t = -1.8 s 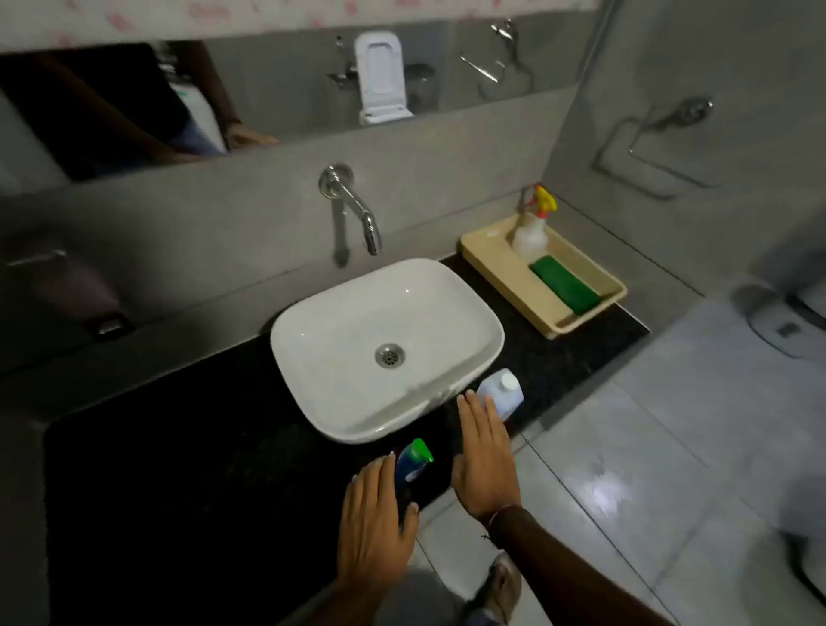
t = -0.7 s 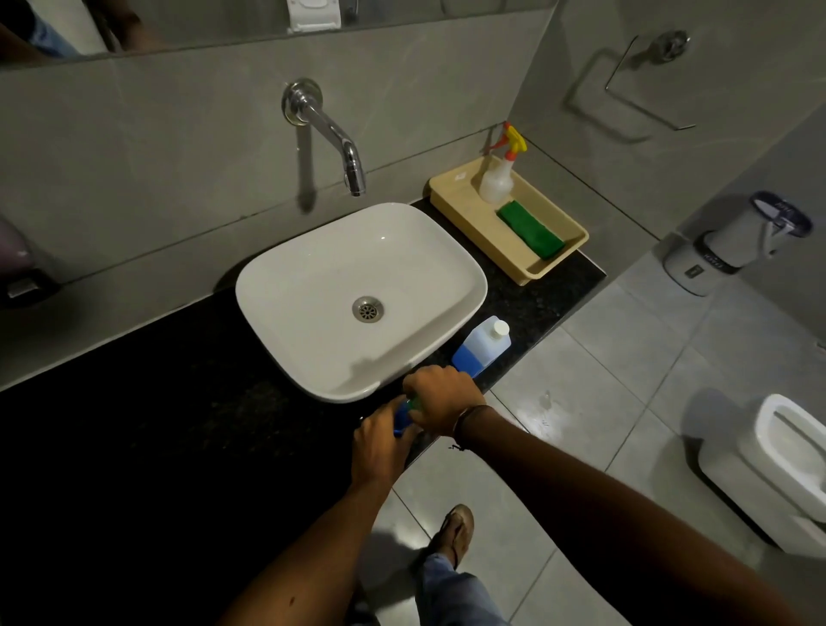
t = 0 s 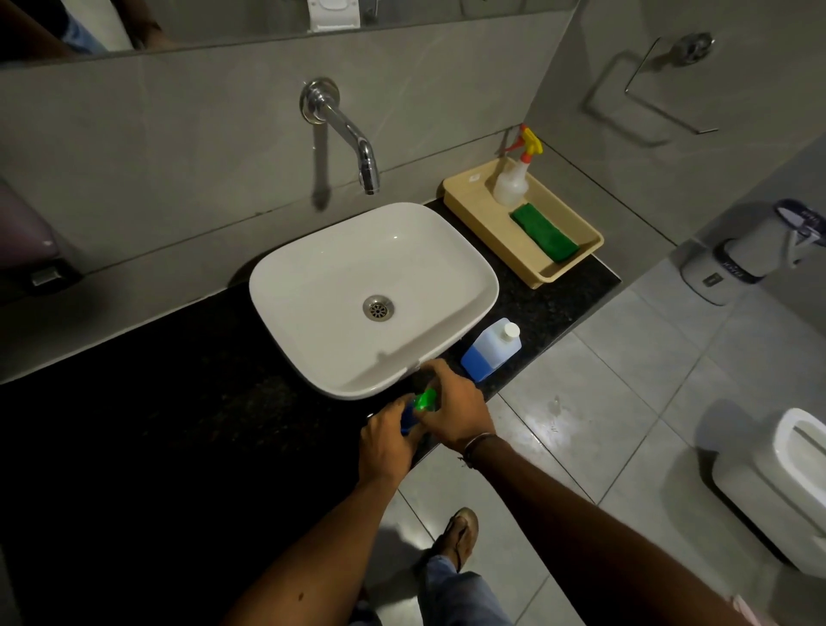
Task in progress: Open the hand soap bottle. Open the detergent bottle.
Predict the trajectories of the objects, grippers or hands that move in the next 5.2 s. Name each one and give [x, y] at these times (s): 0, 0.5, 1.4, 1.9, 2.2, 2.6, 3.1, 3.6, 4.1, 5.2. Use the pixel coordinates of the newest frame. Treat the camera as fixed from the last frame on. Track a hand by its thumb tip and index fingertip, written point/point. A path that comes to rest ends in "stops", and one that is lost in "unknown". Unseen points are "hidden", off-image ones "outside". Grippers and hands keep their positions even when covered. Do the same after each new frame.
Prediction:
green pump head with tube: [427, 399] [428, 402] [482, 326] [444, 384] [434, 378] stops
left hand: [424, 425]/[410, 398] [421, 426]/[412, 394] [430, 425]/[414, 399] [426, 429]/[415, 400] [423, 425]/[415, 402] [429, 437]/[399, 399] [505, 454]/[483, 429] [529, 354]/[502, 324] [520, 353]/[498, 330] [520, 352]/[497, 326]
right hand: [414, 411]/[421, 368] [423, 420]/[442, 352] [475, 344]/[474, 324] [442, 395]/[445, 382] [435, 386]/[438, 372] [435, 394]/[446, 373] [511, 389]/[525, 378] [513, 322]/[515, 319] [515, 338]/[498, 324] [510, 325]/[507, 319]

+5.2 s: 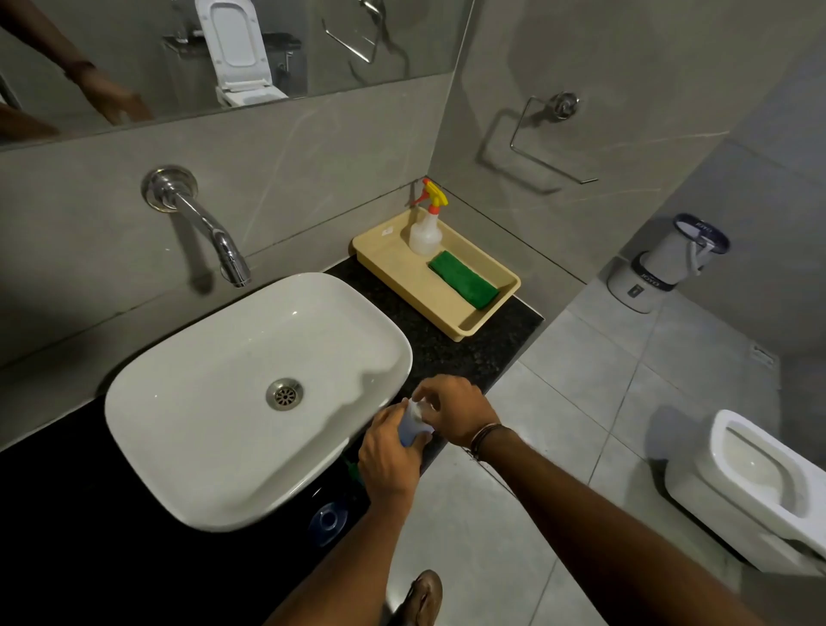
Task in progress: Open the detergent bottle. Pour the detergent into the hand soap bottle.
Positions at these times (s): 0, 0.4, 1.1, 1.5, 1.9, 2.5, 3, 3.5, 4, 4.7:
clear hand soap bottle with green label: [329, 521] [329, 521] [329, 521] [329, 521] [329, 521] [329, 521] [324, 530] [329, 532] [345, 394] [345, 300]
translucent rectangular detergent bottle: [412, 425] [413, 425] [415, 422] [416, 422] [416, 423] [413, 424] [411, 428] [429, 423] [467, 239] [487, 82]
small white screw cap: [425, 408] [423, 411] [446, 383] [436, 395] stops
left hand: [433, 436]/[407, 408] [427, 434]/[406, 408] [431, 434]/[406, 405] [432, 435]/[408, 403] [433, 437]/[406, 404] [369, 527]/[337, 495] [345, 550]/[318, 511] [355, 548]/[324, 513] [390, 422]/[327, 351] [397, 309]/[329, 216]
right hand: [418, 407]/[415, 400] [417, 424]/[410, 401] [446, 393]/[441, 372] [438, 393]/[431, 387] [435, 394]/[425, 381] [420, 474]/[432, 403] [390, 447]/[422, 408] [408, 433]/[438, 391] [435, 316]/[464, 179] [462, 187]/outside

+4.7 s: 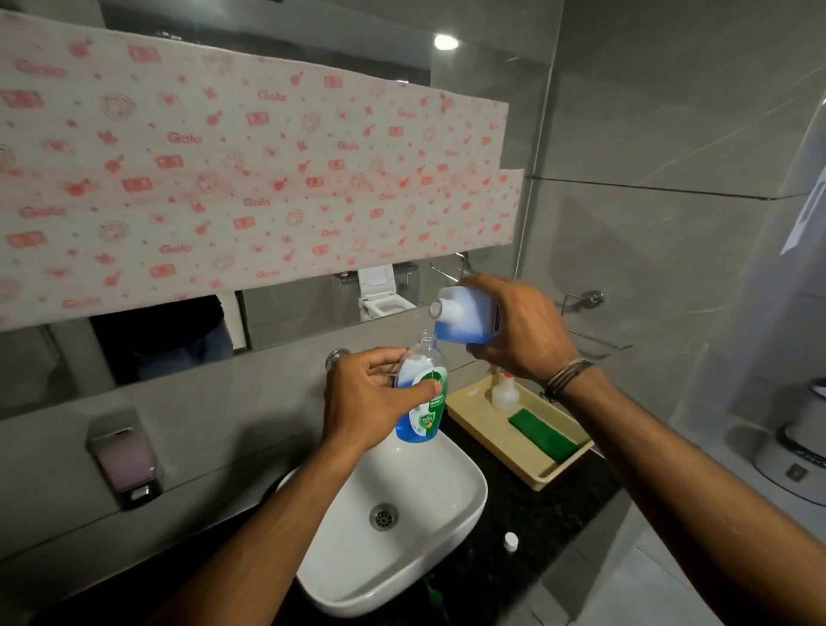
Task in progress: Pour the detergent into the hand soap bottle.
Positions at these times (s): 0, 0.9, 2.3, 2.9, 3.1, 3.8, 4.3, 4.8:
right hand: [466, 350]/[463, 282] [469, 333]/[455, 270] [476, 328]/[456, 270] [475, 326]/[453, 269] [474, 323]/[453, 268] [478, 319]/[457, 263] stops

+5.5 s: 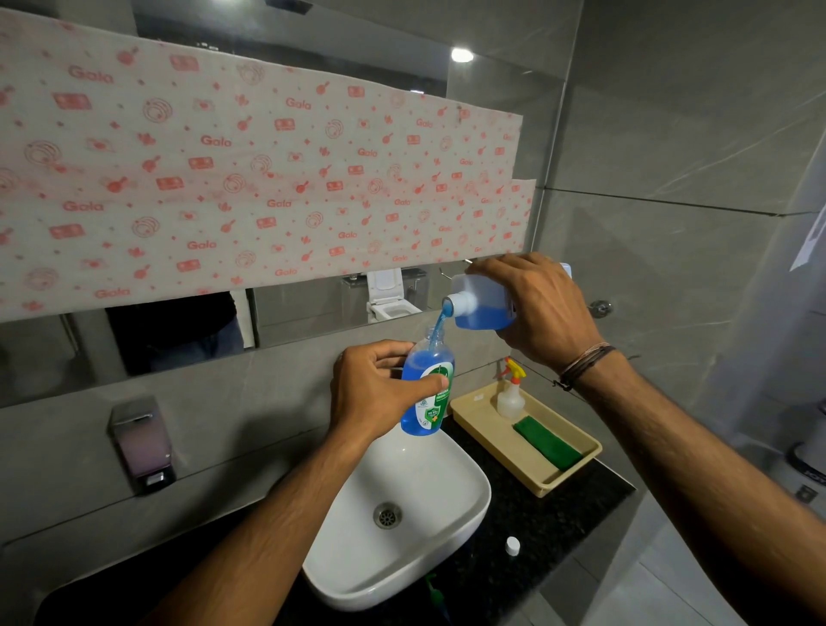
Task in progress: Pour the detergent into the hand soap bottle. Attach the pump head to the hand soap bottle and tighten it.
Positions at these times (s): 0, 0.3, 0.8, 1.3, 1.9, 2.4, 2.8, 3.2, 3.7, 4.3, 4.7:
clear hand soap bottle with green label: [427, 387] [427, 387] [425, 390] [423, 446] [425, 492] [421, 496] [415, 504] [412, 518] [407, 495] [409, 483] [405, 479]
green pump head with tube: [438, 598] [438, 598] [438, 598] [438, 598] [438, 598] [438, 598] [436, 592] [436, 588] [487, 390] [441, 373] [420, 418]
translucent rectangular detergent bottle: [485, 302] [485, 302] [473, 321] [491, 472] [490, 558] stops
left hand: [442, 380]/[423, 353] [440, 379]/[419, 352] [441, 383]/[421, 356] [440, 449]/[418, 415] [443, 518]/[423, 474] [438, 515]/[419, 474] [429, 524]/[408, 485] [426, 537]/[406, 501] [426, 508]/[408, 471] [432, 491]/[415, 454] [425, 483]/[410, 453]
right hand: [493, 321]/[475, 266] [492, 323]/[474, 266] [484, 344]/[464, 285] [473, 481]/[497, 435] [475, 561]/[503, 533] [468, 578]/[507, 544] [430, 593]/[438, 586] [435, 585]/[438, 581] [467, 409]/[477, 398] [423, 390]/[430, 375] [402, 439]/[412, 422]

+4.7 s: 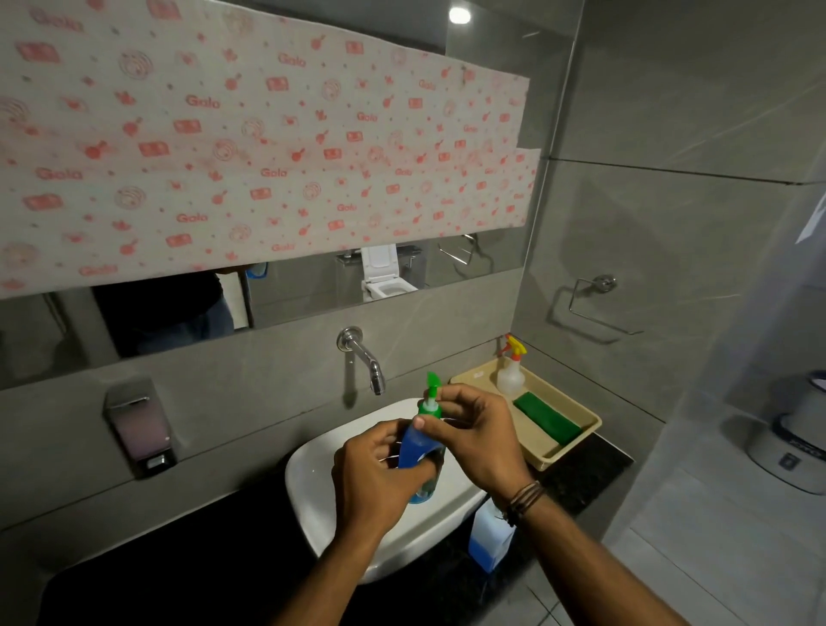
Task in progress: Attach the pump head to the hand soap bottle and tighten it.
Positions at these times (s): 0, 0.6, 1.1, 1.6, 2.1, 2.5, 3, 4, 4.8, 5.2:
clear hand soap bottle with green label: [419, 459] [424, 461] [426, 463] [432, 464] [429, 461] [428, 462] [424, 461] [286, 598] [266, 585] [268, 588]
green pump head with tube: [431, 396] [433, 403] [439, 407] [443, 404] [440, 401] [438, 401] [433, 405] [292, 565] [265, 561] [266, 563]
left hand: [440, 463]/[424, 433] [444, 463]/[424, 432] [444, 468]/[429, 434] [453, 469]/[437, 431] [450, 464]/[433, 428] [443, 468]/[432, 440] [444, 462]/[430, 432] [307, 612]/[283, 574] [278, 593]/[261, 569] [281, 607]/[253, 570]
right hand: [415, 419]/[424, 401] [429, 423]/[452, 388] [421, 441]/[450, 380] [429, 429]/[442, 371] [431, 416]/[441, 369] [425, 415]/[436, 377] [436, 403]/[433, 377] [305, 615]/[294, 580] [284, 588]/[278, 569] [288, 601]/[290, 564]

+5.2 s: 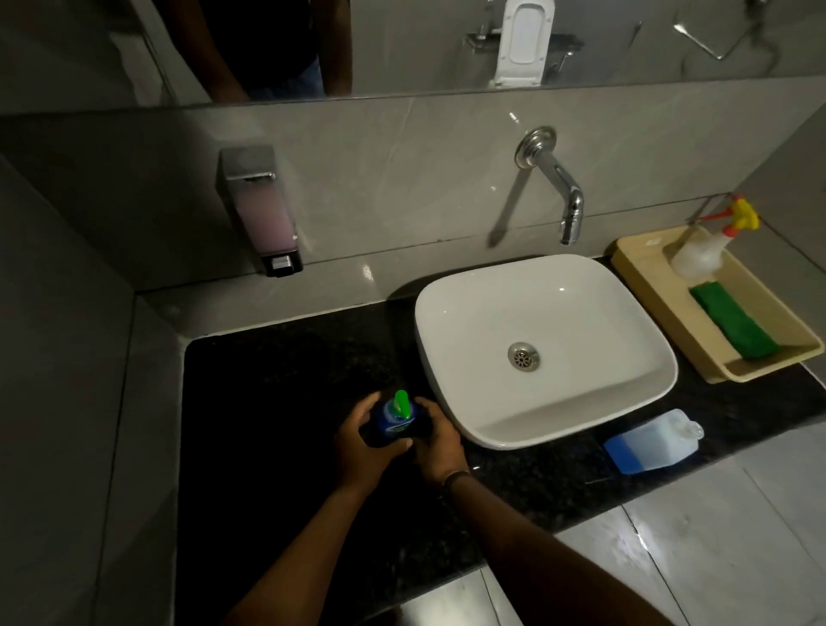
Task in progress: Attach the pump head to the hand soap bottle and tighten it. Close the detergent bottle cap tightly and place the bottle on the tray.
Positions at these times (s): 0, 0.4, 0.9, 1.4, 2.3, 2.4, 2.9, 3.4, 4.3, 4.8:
translucent rectangular detergent bottle: [652, 443] [652, 443] [657, 446] [639, 440] [649, 445] [650, 448] [656, 449] [658, 447] [661, 452] [739, 339]
small white screw cap: [697, 431] [697, 431] [697, 431] [685, 420] [711, 427] [710, 430] [723, 434] [719, 433] [716, 438] [818, 303]
left hand: [408, 445]/[380, 400] [509, 532]/[484, 483] [735, 488]/[695, 416] [700, 458]/[680, 406] [707, 465]/[676, 416] [710, 469]/[679, 421] [701, 467]/[682, 431] [705, 462]/[687, 425] [728, 474]/[703, 424] outside/[810, 294]
right hand: [415, 441]/[416, 405] [529, 531]/[528, 499] [709, 476]/[709, 458] [686, 418]/[669, 410] [709, 439]/[691, 414] [709, 442]/[689, 417] [711, 451]/[695, 413] [700, 436]/[706, 417] [690, 463]/[691, 420] [812, 340]/[806, 305]

